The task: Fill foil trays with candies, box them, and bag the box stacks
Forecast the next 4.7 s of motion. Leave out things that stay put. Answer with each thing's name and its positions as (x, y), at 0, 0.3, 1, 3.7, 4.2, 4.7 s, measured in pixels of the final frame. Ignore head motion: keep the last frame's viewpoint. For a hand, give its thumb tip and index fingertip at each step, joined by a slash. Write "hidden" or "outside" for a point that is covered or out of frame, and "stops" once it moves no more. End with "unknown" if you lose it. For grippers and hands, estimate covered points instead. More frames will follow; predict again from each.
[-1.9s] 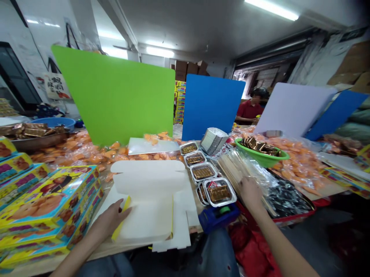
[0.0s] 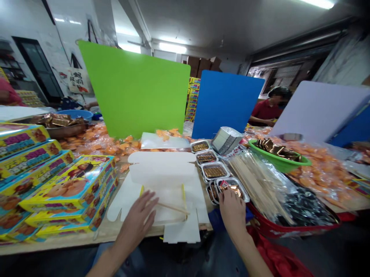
foil tray with gold packet: (232, 189) (233, 190) (195, 193) (180, 195) (180, 195) hidden
clear bag of orange candies: hidden hidden hidden (131, 150) (119, 136) (119, 213)
left hand: (153, 211)/(158, 200) (164, 206)/(172, 205) (151, 202)/(164, 197) (131, 148)/(132, 148) (125, 136)/(120, 137) (114, 198)/(117, 200)
right hand: (223, 194)/(224, 194) (227, 198)/(224, 192) (203, 221)/(192, 212) unknown

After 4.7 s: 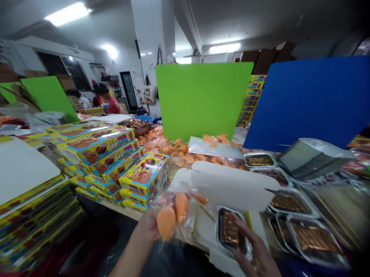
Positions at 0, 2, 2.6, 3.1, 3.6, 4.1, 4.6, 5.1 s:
yellow printed cardboard box: (223, 218) (223, 223) (222, 228) (217, 246) (216, 247) (213, 233) (217, 214) (217, 215)
clear bag of orange candies: (175, 213) (214, 222) (214, 222) hidden hidden hidden hidden hidden
left hand: (174, 200)/(175, 201) (197, 179)/(195, 176) (202, 209)/(208, 200) (187, 251)/(199, 231) (188, 255)/(201, 245) (192, 237)/(193, 209) (195, 204)/(196, 197) (196, 204)/(195, 198)

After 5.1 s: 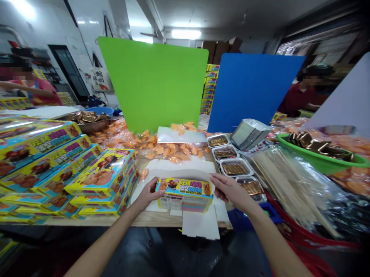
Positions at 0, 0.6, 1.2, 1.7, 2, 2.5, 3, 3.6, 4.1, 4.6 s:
yellow printed cardboard box: (184, 194) (184, 195) (185, 196) (184, 194) (184, 195) (183, 196) (190, 196) (191, 196) stops
blue tape dispenser: (256, 216) (256, 216) (256, 216) (256, 216) (256, 216) (256, 216) (256, 216) (256, 216) (259, 219) (264, 228)
left hand: (165, 191)/(165, 185) (155, 177)/(157, 179) (156, 177)/(153, 187) (163, 184)/(166, 179) (164, 190)/(163, 187) (163, 201)/(165, 190) (180, 198)/(187, 194) stops
right hand: (210, 179)/(205, 180) (204, 197)/(204, 185) (204, 196)/(204, 185) (203, 187)/(206, 187) (205, 190)/(207, 187) (204, 199)/(199, 190) (204, 197)/(198, 188) (237, 228)/(247, 218) (245, 226)/(238, 215) (244, 229)/(277, 236)

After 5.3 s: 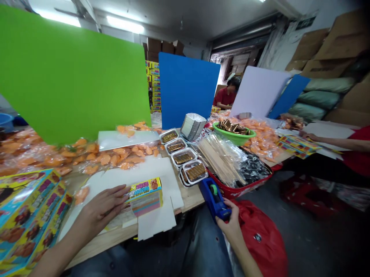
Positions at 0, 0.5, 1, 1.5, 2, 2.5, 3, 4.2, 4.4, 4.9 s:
blue tape dispenser: (214, 198) (210, 191) stops
left hand: (122, 208)/(130, 198) (122, 207)/(131, 196) (125, 207)/(132, 198) (125, 207)/(132, 196) (127, 206)/(133, 197) (128, 205)/(133, 197) (127, 205)/(132, 198) (127, 204)/(133, 197) (127, 204)/(132, 197) (130, 202)/(133, 193)
right hand: (217, 215)/(225, 204) (213, 205)/(223, 192) (216, 193)/(218, 199) (226, 195)/(227, 200) (225, 204)/(226, 206) (224, 203)/(226, 205) (224, 203)/(225, 206) (221, 203)/(222, 207) (222, 202)/(223, 206) (224, 207)/(223, 210)

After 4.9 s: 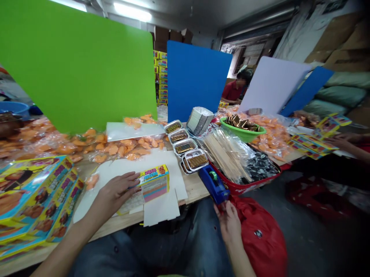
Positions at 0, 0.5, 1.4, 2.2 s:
left hand: (137, 190)/(140, 182) (144, 185)/(146, 183) (144, 185)/(147, 183) (143, 187)/(146, 188)
right hand: (228, 202)/(227, 205) (189, 197)/(190, 196) (162, 187)/(171, 179) (147, 179)/(160, 182)

